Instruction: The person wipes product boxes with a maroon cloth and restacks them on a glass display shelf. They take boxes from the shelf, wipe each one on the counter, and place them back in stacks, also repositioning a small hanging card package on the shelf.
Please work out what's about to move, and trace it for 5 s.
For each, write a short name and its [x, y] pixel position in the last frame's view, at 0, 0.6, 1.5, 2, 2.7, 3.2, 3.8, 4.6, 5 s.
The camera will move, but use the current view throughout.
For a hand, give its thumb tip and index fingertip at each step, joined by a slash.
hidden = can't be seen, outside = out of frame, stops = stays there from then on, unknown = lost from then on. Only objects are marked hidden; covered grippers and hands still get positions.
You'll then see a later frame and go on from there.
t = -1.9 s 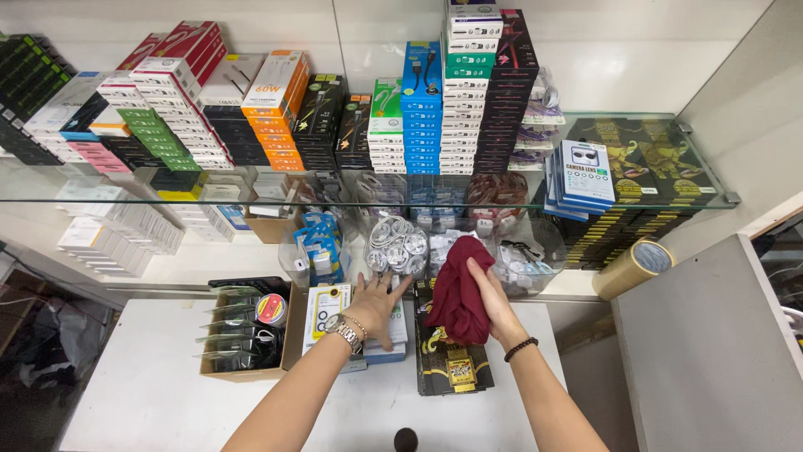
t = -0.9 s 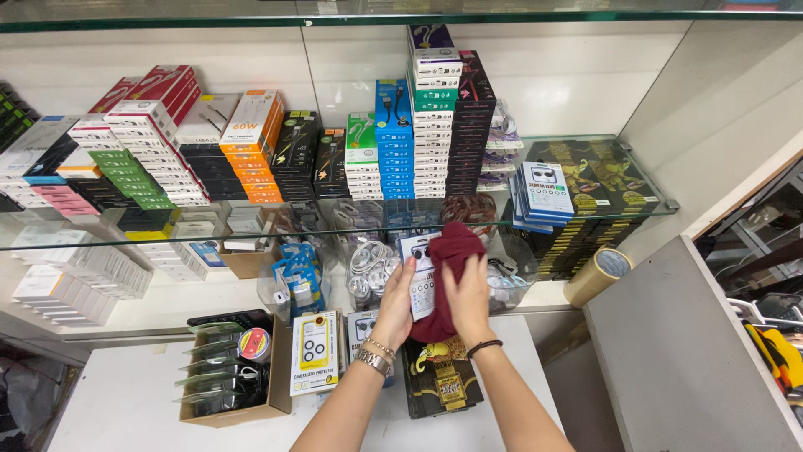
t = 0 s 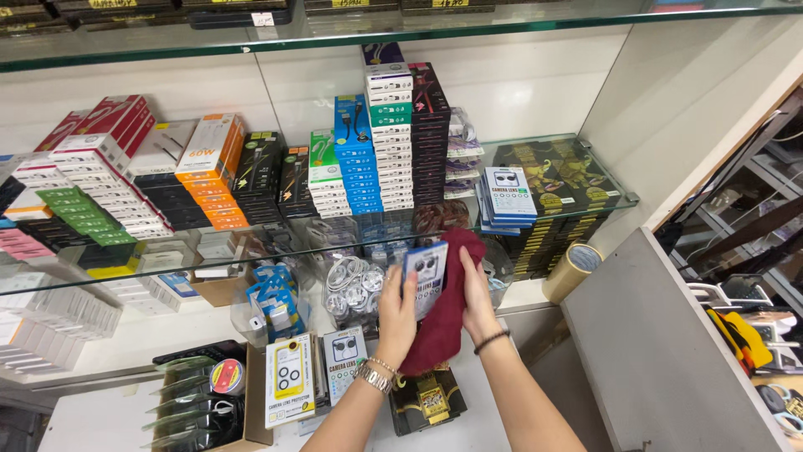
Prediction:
maroon cloth: [447, 301] [505, 333] [440, 310] [419, 315] [455, 292] [453, 277] [469, 306] [488, 307] [431, 305]
white and blue camera lens box: [425, 277] [503, 187] [509, 186] [509, 186] [509, 186] [509, 186] [509, 186] hidden hidden
white and blue camera lens box: [345, 359] [345, 359] [350, 362] [386, 286] [406, 283] [412, 277] [446, 257] [509, 179] [509, 179]
left hand: [412, 272]/[417, 271] [487, 194]/[483, 199] [368, 398]/[368, 318] [414, 320]/[377, 242] [402, 276]/[402, 261] [413, 288]/[413, 265] [435, 270]/[430, 257] [433, 236]/[419, 225] [362, 396]/[369, 317]
right hand: [456, 253]/[450, 249] [505, 307]/[508, 297] [443, 279]/[437, 275] [410, 291]/[418, 269] [455, 257]/[459, 252] [462, 236]/[453, 231] [463, 280]/[463, 265] [487, 282]/[487, 275] [428, 281]/[429, 273]

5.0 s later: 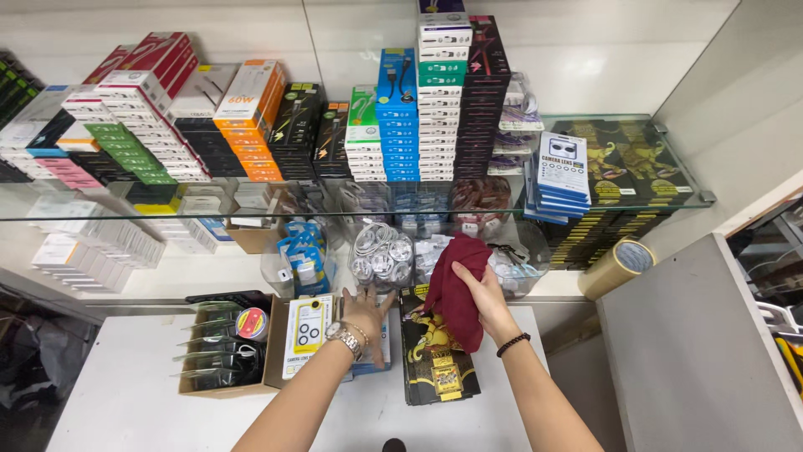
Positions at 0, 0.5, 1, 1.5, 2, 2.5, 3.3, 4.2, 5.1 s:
maroon cloth: [457, 289] [440, 296] [443, 267] [474, 256] [458, 284] [527, 306] [470, 279] [442, 255] [474, 265]
white and blue camera lens box: [366, 334] [407, 258] [414, 263] [443, 265] [434, 218] [553, 164] [571, 160] stops
white and blue camera lens box: hidden [365, 325] [365, 325] [365, 325] [365, 325] [365, 325] [372, 331] [420, 244] [447, 260]
left hand: [376, 367]/[392, 290] [426, 293]/[400, 217] [410, 237]/[437, 236] [440, 256]/[443, 242] [405, 204]/[416, 195] [534, 166]/[525, 148] [394, 352]/[390, 284] [416, 236]/[423, 233] [436, 235]/[435, 226]
right hand: [457, 265]/[459, 256] [433, 273]/[441, 255] [428, 262]/[444, 243] [478, 220]/[477, 216] [463, 256]/[466, 243] [538, 274]/[540, 264] [476, 252]/[473, 246] [427, 265]/[452, 251] [481, 230]/[467, 225]

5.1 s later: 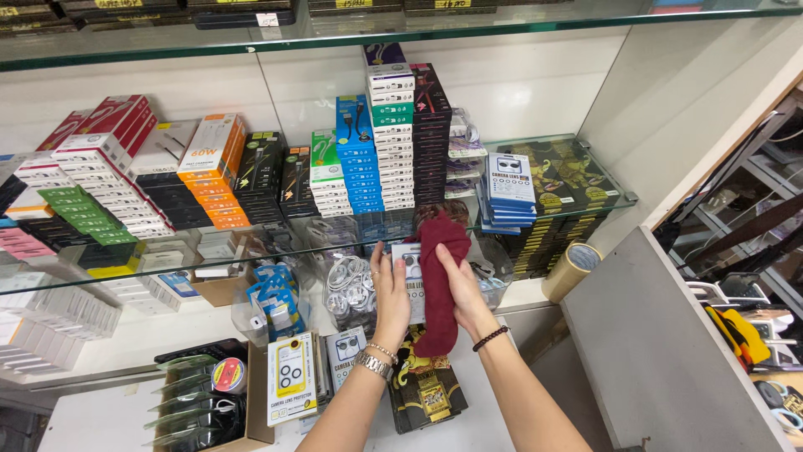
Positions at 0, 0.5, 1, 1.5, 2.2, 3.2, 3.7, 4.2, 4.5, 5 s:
maroon cloth: [439, 282] [475, 293] [504, 308] [454, 350] [449, 317] [472, 289] [462, 326] [440, 307] [476, 366] [468, 397]
white and blue camera lens box: [412, 279] [451, 230] [516, 172] stops
black and gold flat box: [424, 383] [424, 383] [424, 383] [420, 365] [420, 341] [430, 313] [405, 301] [391, 286] [388, 302] [556, 300]
left hand: [400, 259]/[399, 252] [432, 248]/[430, 242] [470, 168]/[456, 164] [416, 337]/[392, 319] [404, 309]/[416, 306] [431, 327]/[426, 312] [381, 279]/[389, 276] [370, 283]/[382, 271] [358, 288]/[373, 286] [550, 280]/[545, 276]
right hand: [441, 249]/[427, 247] [473, 283]/[470, 273] [510, 286]/[503, 282] [443, 327]/[445, 333] [434, 340]/[452, 343] [474, 276]/[471, 267] [456, 316]/[453, 310] [427, 308]/[443, 302] [475, 329]/[486, 322] [604, 344]/[555, 335]

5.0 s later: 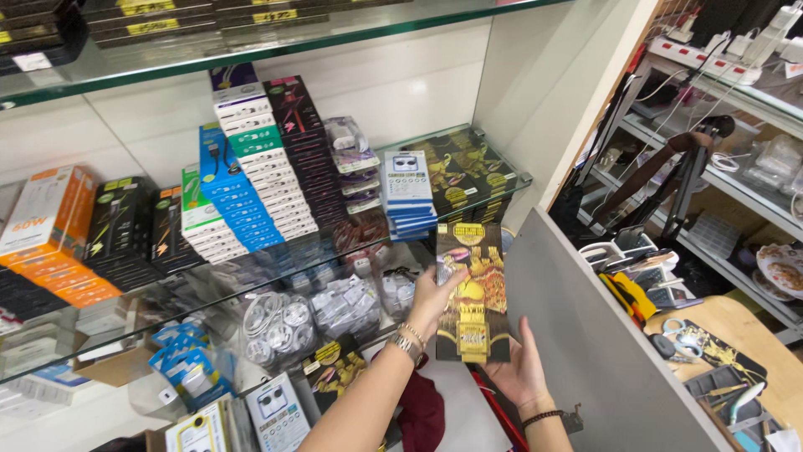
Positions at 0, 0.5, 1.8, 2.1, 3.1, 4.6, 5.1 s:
maroon cloth: [422, 408] [422, 408] [422, 408] [409, 394] [362, 365] [362, 315] [386, 303]
black and gold flat box: [472, 291] [483, 163] [477, 147] stops
black and gold flat box: [339, 377] [339, 377] [339, 377] [339, 394] [322, 384] [287, 334] [336, 362]
left hand: [465, 271]/[461, 267] [467, 197]/[453, 187] [374, 296]/[377, 293] [363, 378]/[324, 348] [334, 341]/[349, 332] [289, 318]/[296, 302] [326, 320]/[338, 315]
right hand: [525, 321]/[482, 322] [494, 189]/[500, 183] [435, 279]/[435, 273] [410, 401]/[403, 358] [367, 363]/[376, 336] [352, 318]/[381, 297] [391, 295]/[383, 289]

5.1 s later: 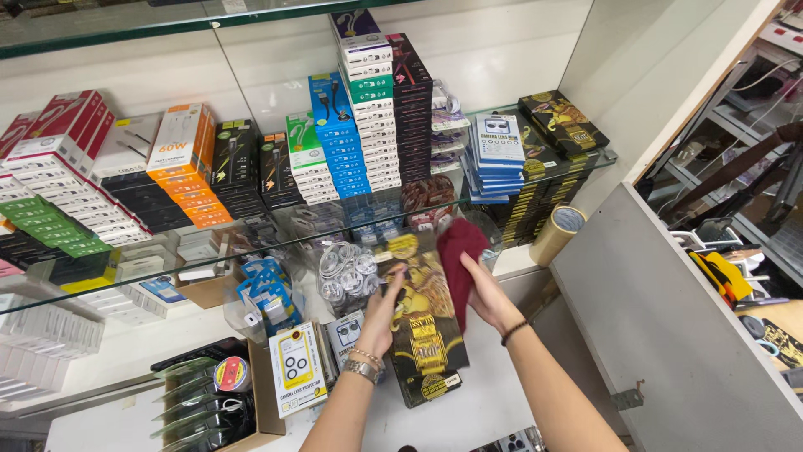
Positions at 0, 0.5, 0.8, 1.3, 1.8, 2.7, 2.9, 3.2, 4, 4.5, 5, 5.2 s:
maroon cloth: [459, 264] [466, 331] [477, 381] [462, 358] [462, 358] [462, 358] [462, 358] [460, 353] [415, 308] [463, 255] [457, 250] [456, 320]
black and gold flat box: [422, 305] [378, 291] [456, 316] [574, 201] [565, 131] [561, 118] stops
black and gold flat box: [429, 383] [429, 383] [429, 383] [429, 383] [429, 383] [429, 383] [429, 383] [417, 336] [407, 305] [412, 295] [421, 282] [384, 264]
left hand: [399, 274]/[406, 272] [350, 276]/[351, 270] [436, 289]/[432, 284] [548, 185]/[538, 182] [549, 179]/[536, 165] [493, 257]/[504, 261] [425, 276]/[428, 278] [391, 316]/[367, 299] [387, 292]/[406, 291] [421, 298]/[418, 290] [411, 274]/[409, 267] [365, 253]/[368, 248]
right hand: [462, 258]/[451, 253] [462, 309]/[464, 295] [479, 329]/[466, 332] [620, 246]/[582, 232] [571, 158]/[570, 155] [546, 203]/[542, 200] [486, 256]/[490, 251] [457, 367]/[448, 320] [418, 328]/[425, 297] [453, 239]/[466, 236] [445, 248]/[447, 234] [451, 281]/[455, 269]

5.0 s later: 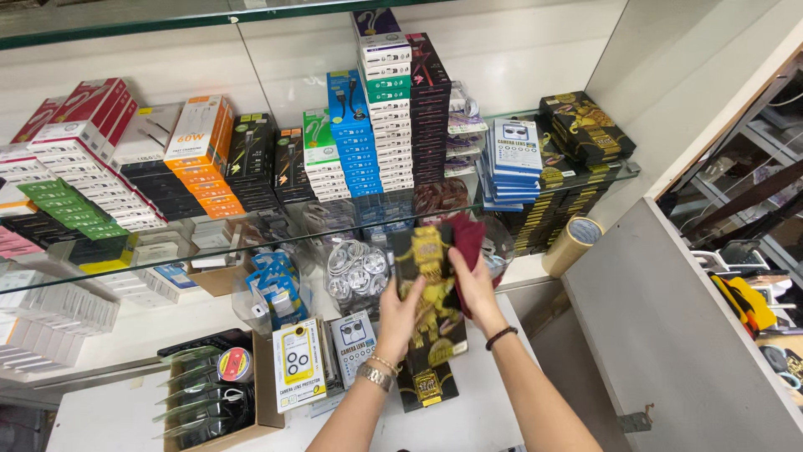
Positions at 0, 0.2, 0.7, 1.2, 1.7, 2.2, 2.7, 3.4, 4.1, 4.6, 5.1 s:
maroon cloth: [468, 257] [463, 328] [476, 294] [450, 355] [469, 383] [469, 383] [469, 383] [469, 383] [469, 383] [474, 381] [416, 289]
black and gold flat box: [428, 291] [392, 268] [401, 277] [389, 278] [508, 322] [602, 185] [594, 133] [587, 122] stops
black and gold flat box: [427, 383] [427, 383] [427, 383] [427, 383] [427, 383] [427, 383] [427, 383] [427, 383] [420, 337] [419, 319] [428, 329]
left hand: [419, 278]/[418, 270] [375, 254]/[379, 248] [372, 261]/[385, 262] [365, 266]/[365, 266] [497, 294]/[493, 283] [572, 172]/[558, 166] [553, 195]/[534, 190] [494, 261]/[504, 267] [420, 329]/[382, 314] [405, 295]/[406, 289] [381, 275]/[413, 272]
right hand: [456, 253]/[459, 240] [460, 288]/[465, 275] [482, 276]/[486, 261] [457, 293]/[439, 297] [510, 314]/[492, 314] [608, 234]/[605, 220] [597, 156]/[598, 161] [554, 218]/[551, 213] [426, 337]/[436, 337] [470, 382]/[457, 336] [397, 319]/[404, 278]

